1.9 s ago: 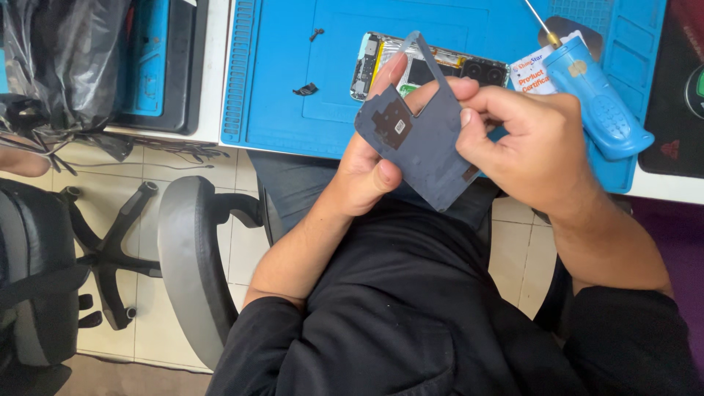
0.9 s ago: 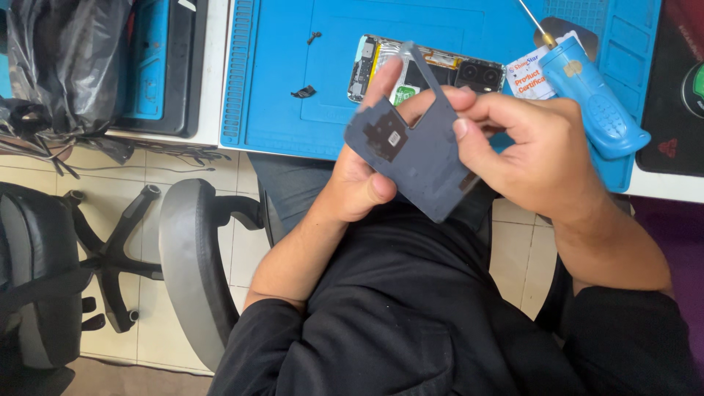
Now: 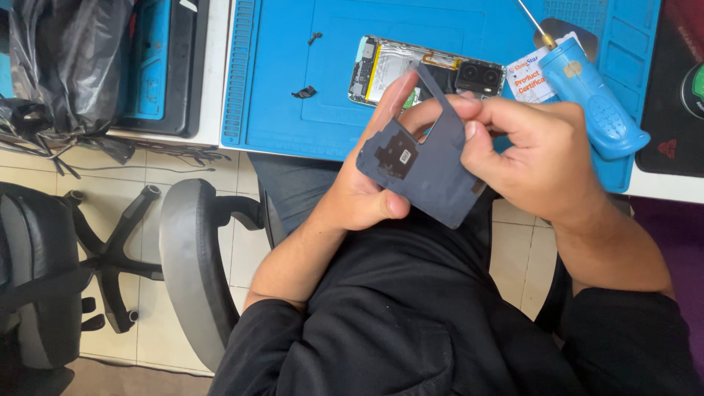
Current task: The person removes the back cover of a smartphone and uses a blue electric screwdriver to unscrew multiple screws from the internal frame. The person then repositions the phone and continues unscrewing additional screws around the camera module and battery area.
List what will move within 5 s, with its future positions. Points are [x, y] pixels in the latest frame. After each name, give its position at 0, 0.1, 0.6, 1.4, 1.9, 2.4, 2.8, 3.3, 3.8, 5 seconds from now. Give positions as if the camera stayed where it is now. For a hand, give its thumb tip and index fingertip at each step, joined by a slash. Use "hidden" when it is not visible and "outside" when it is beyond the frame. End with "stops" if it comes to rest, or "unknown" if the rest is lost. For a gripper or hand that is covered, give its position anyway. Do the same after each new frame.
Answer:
grey-blue phone back cover: [427, 157] [422, 156] [423, 143] [440, 175] [449, 182] [452, 181] [456, 177] [465, 174] [457, 180] [472, 186]
left hand: [392, 210]/[409, 66] [388, 206]/[403, 66] [370, 195]/[336, 34] [421, 145]/[425, 146] [431, 152]/[441, 154] [427, 153]/[440, 148] [431, 149]/[435, 144] [432, 142]/[438, 132] [436, 148]/[439, 134] [310, 44]/[305, 44]
right hand: [468, 126]/[459, 110] [469, 124]/[462, 114] [479, 130]/[476, 94] [463, 158]/[454, 131] [464, 159]/[453, 139] [471, 156]/[459, 138] [471, 148]/[456, 132] [464, 142]/[449, 125] [469, 149]/[459, 132] [502, 158]/[489, 139]

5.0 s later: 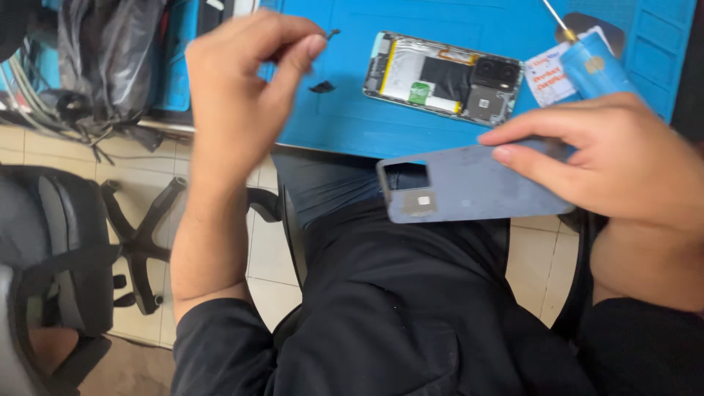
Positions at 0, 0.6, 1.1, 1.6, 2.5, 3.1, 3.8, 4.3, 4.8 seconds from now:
grey-blue phone back cover: [475, 184] [349, 112] outside outside stops
blue electric screwdriver: [598, 70] [598, 70] [598, 70] [598, 70] [580, 46] [498, 53] [521, 120] [497, 142] [548, 78]
left hand: [323, 48]/[318, 48] [329, 65]/[319, 39] [320, 69]/[308, 76] [328, 90]/[323, 83] [301, 56]/[289, 61] [312, 55]/[310, 19] [382, 110]/[382, 97] [354, 122]/[347, 111] [244, 44]/[239, 38]
right hand: [508, 161]/[495, 142] [576, 54]/[577, 13] outside outside [550, 32]/outside [513, 52]/[495, 12] [493, 133]/[460, 96] [494, 157]/[460, 117] [554, 92]/[546, 41]

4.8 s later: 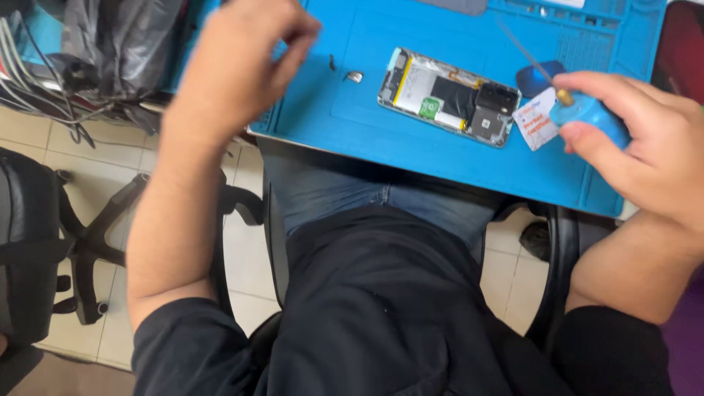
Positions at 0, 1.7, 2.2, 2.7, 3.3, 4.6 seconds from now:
blue electric screwdriver: [592, 119] [611, 94] [612, 96] [626, 69] [644, 33] [628, 75]
crumpled black adhesive scrap: [353, 76] hidden [202, 200] hidden hidden hidden
left hand: [295, 42]/[293, 35] [349, 86]/[355, 76] [194, 192]/[194, 193] [262, 106]/[268, 96] [314, 77]/[317, 69] [340, 76]/[336, 64]
right hand: [567, 136]/[564, 93] [570, 92]/[601, 55] [581, 97]/[602, 67] [571, 101]/[592, 74] [605, 57]/[628, 39] [571, 84]/[582, 77]

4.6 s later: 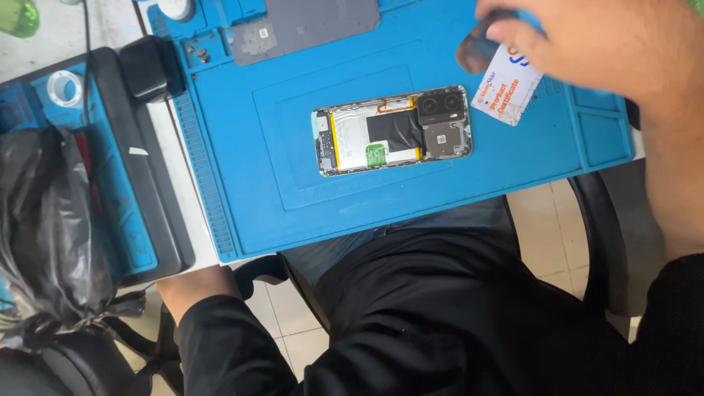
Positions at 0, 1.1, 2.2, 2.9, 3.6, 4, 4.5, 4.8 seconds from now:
opened smartphone: [392, 131] [356, 189] [189, 187] [207, 186] [213, 195] [220, 188] [214, 190] [211, 193]
blue electric screwdriver: [532, 22] [442, 95] [452, 287] [439, 286] [434, 277] [426, 262] [431, 254] [428, 267]
left hand: [270, 105]/[262, 92] [312, 187]/[275, 124] [287, 216]/[157, 138] [293, 220]/[178, 143] [295, 222]/[181, 153] [295, 224]/[195, 142] [288, 219]/[193, 144] [292, 219]/[178, 145]
right hand: [488, 30]/[500, 9] [427, 180]/[393, 111] [461, 307]/[414, 223] [440, 294]/[401, 237] [434, 286]/[398, 227] [423, 281]/[396, 214] [426, 270]/[402, 202] [427, 289]/[398, 217]

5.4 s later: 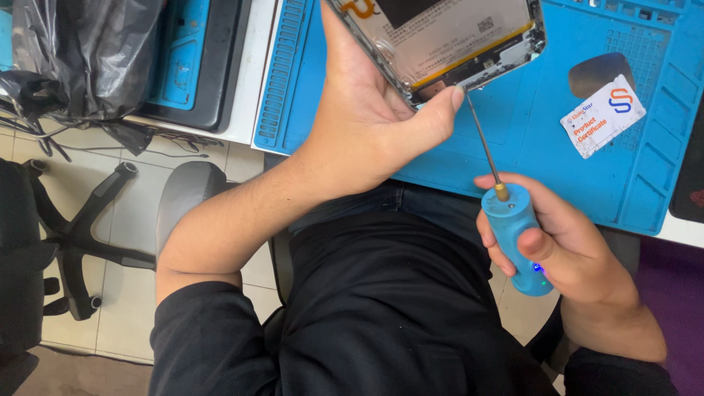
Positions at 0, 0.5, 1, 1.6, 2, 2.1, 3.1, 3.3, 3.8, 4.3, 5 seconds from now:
opened smartphone: [424, 11] [424, 17] [440, 28] [453, 42] [447, 42] [437, 36] [334, 50] [334, 51] [324, 99] [344, 98] [362, 99]
blue electric screwdriver: [515, 234] [517, 228] [510, 207] [509, 199] [526, 213] [510, 221] [510, 216] [507, 215] [493, 218] [511, 213] [528, 214]
left hand: [451, 100]/outside [450, 102]/outside [454, 104]/outside [455, 108]/[428, 18] [454, 110]/[419, 11] [451, 103]/[408, 1] [457, 113]/[475, 47] [463, 112]/[490, 46] [471, 119]/[479, 51] [477, 126]/[445, 40] [469, 146]/[449, 67]
right hand: [533, 234]/[480, 185] [537, 228]/[480, 180] [506, 222]/[489, 159] [494, 224]/[498, 156] [524, 236]/[509, 164] [509, 238]/[489, 173] [521, 232]/[488, 166] [516, 230]/[484, 167] [503, 230]/[473, 166] [516, 224]/[487, 161] [520, 226]/[507, 166]

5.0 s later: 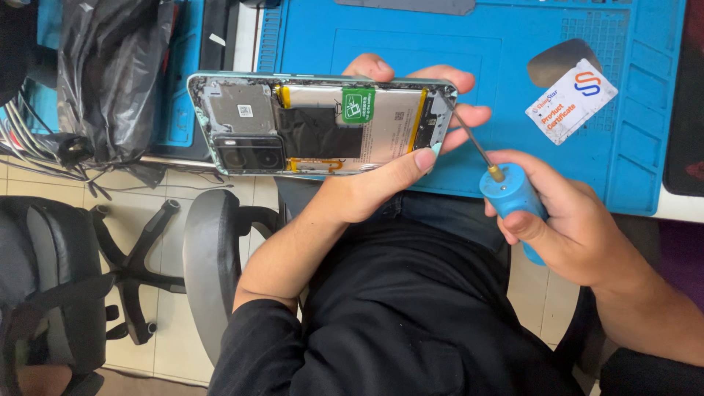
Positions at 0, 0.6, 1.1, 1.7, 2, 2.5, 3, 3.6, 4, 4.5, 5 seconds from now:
opened smartphone: [321, 124] [333, 125] [342, 115] [339, 104] [347, 105] [356, 102] [377, 109] [363, 93] [368, 99] [364, 97] [391, 113]
blue electric screwdriver: [515, 205] [503, 202] [507, 199] [502, 206] [500, 207] [498, 209] [497, 203] [506, 215] [500, 215] [496, 216] [517, 210]
left hand: [428, 151]/[393, 84] [427, 160]/[402, 98] [412, 176]/[416, 103] [386, 149]/[414, 109] [389, 155]/[419, 112] [382, 158]/[418, 116] [392, 168]/[430, 110] [403, 120]/[402, 87] [414, 124]/[402, 86] [410, 119]/[397, 86] [409, 122]/[369, 69]
right hand: [505, 218]/[491, 160] [491, 215]/[479, 162] [491, 218]/[487, 163] [490, 222]/[474, 173] [489, 221]/[474, 173] [487, 225]/[470, 176] [488, 215]/[472, 164] [496, 224]/[476, 178] [487, 224]/[472, 179] [486, 223]/[471, 178] [506, 213]/[488, 164]

